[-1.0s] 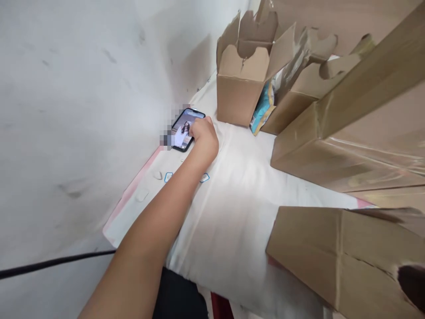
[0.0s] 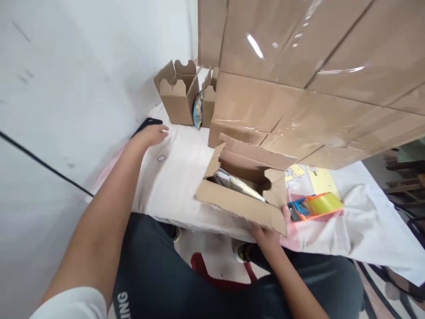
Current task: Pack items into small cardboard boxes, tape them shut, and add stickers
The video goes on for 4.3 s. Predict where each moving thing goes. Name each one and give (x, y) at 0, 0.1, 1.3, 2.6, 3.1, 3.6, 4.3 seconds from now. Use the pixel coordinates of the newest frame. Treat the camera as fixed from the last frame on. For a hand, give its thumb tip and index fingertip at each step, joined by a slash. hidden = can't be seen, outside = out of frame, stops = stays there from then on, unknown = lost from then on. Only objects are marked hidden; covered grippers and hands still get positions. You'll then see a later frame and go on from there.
small cardboard box: (244, 186) (247, 183) (253, 193) (278, 222) stops
orange and blue tape dispenser: (315, 206) (315, 206) (310, 214) (345, 250) (364, 245) (346, 241) (342, 245)
left hand: (170, 133)/(169, 133) (190, 141)/(193, 136) (219, 174)/(222, 162) (379, 282)/(351, 278) (375, 298)/(348, 296) (368, 292)/(335, 288) (362, 294)/(328, 282)
right hand: (255, 212)/(263, 201) (263, 214)/(273, 200) (338, 211)/(339, 220) (415, 275)/(375, 275) outside/(400, 265) outside/(383, 253) outside/(378, 251)

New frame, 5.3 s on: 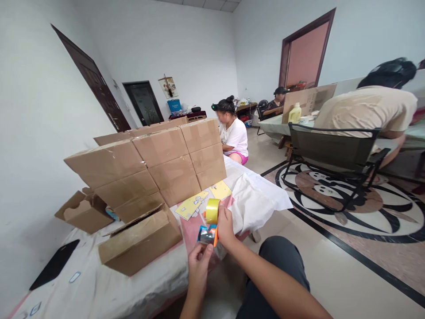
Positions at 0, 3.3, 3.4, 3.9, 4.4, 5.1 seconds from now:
small cardboard box: (140, 242) (140, 242) (140, 242) (140, 242) (154, 230) (153, 229)
orange and blue tape dispenser: (210, 222) (226, 205) (226, 205) (218, 200) stops
strip of clear tape: hidden (184, 233) (173, 225) (152, 224) (123, 222) hidden
left hand: (211, 243)/(212, 251) (190, 238)/(187, 226) (177, 233)/(172, 219) (149, 233)/(145, 213) (146, 242)/(131, 218) (135, 250)/(149, 227)
right hand: (220, 202)/(215, 212) (229, 192)/(228, 195) (231, 193)/(232, 193) (157, 225)/(160, 225) (118, 217)/(129, 216) (184, 191)/(186, 188)

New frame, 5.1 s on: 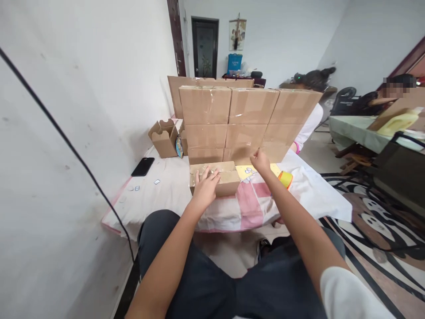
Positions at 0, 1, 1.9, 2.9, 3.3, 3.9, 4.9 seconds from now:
small white sticker: hidden hidden (254, 179) (268, 186) (274, 191) (262, 186) (273, 190)
left hand: (211, 187)/(221, 176) (221, 190)/(221, 176) (222, 191)/(221, 176) (267, 186)/(264, 190) (272, 192)/(271, 195) (262, 184)/(261, 187) (269, 191)/(268, 195)
right hand: (251, 159)/(251, 158) (254, 183)/(251, 181) (255, 181)/(257, 179) (271, 188)/(268, 186) (277, 188)/(276, 190) (279, 187)/(279, 190) (278, 190)/(276, 194)

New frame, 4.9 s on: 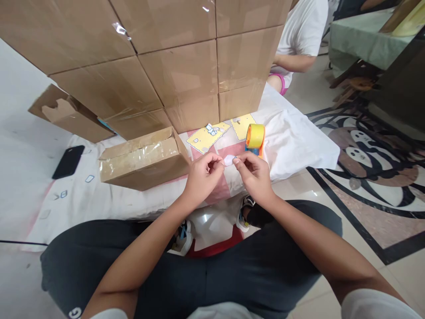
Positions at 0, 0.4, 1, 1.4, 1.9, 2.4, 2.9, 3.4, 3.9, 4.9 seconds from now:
small cardboard box: (144, 159) (144, 159) (144, 159) (144, 159) (144, 159) (144, 159) (144, 159) (144, 159) (144, 159) (155, 158)
small white sticker: (228, 160) (222, 157) (229, 167) (230, 169) (227, 167) (209, 157) (179, 153) (188, 167) (199, 161) (183, 154)
left hand: (222, 164)/(223, 168) (211, 160)/(211, 165) (227, 167)/(222, 176) (228, 164)/(222, 177) (223, 162)/(217, 174) (206, 152)/(201, 167) (170, 149)/(171, 165) (184, 161)/(187, 170) (192, 161)/(193, 168) (132, 150)/(125, 144)
right hand: (233, 160)/(233, 166) (247, 151)/(247, 151) (235, 166)/(236, 169) (235, 167)/(235, 170) (238, 169)/(236, 173) (233, 165)/(231, 168) (210, 139)/(209, 136) (190, 161)/(194, 169) (200, 157)/(204, 163) (184, 154)/(178, 155)

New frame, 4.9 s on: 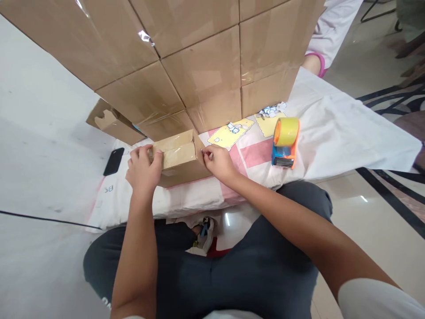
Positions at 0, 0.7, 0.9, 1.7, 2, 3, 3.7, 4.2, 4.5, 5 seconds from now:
small cardboard box: (178, 159) (178, 166) (178, 172) outside outside (363, 42) stops
left hand: (158, 152)/(152, 147) (162, 156)/(155, 147) (162, 160)/(155, 149) (392, 87)/(388, 79) (383, 76)/(379, 68) unknown
right hand: (205, 154)/(200, 155) (210, 178)/(199, 155) (207, 193)/(202, 159) (343, 155)/(422, 139) (327, 142)/(393, 129) (328, 116)/(332, 112) (314, 139)/(313, 141) (329, 110)/(332, 105) (322, 116)/(322, 113) (308, 108)/(307, 108)

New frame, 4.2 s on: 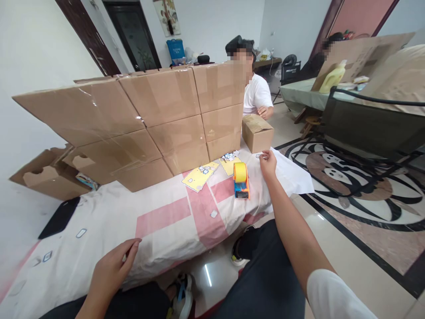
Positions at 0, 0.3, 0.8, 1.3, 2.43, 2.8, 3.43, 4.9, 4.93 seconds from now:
small cardboard box: (48, 175) (48, 175) (48, 175) (48, 175) (48, 175) (45, 170) outside (92, 276) (101, 269)
blue and yellow snack pouch: (87, 182) (87, 182) (87, 182) (87, 182) (87, 182) (85, 182) (16, 163) (119, 171) (125, 172)
left hand: (137, 247)/(139, 243) (138, 248)/(140, 244) (142, 245)/(143, 243) (146, 242)/(147, 241) (79, 202)/(68, 187) (92, 178)/(76, 173) outside (95, 253)/(117, 254) (102, 251)/(125, 243)
right hand: (261, 157)/(262, 154) (258, 160)/(258, 159) (250, 155)/(250, 155) (256, 144)/(256, 144) (157, 245)/(165, 251) (142, 264)/(148, 267) (137, 251)/(145, 253) unknown

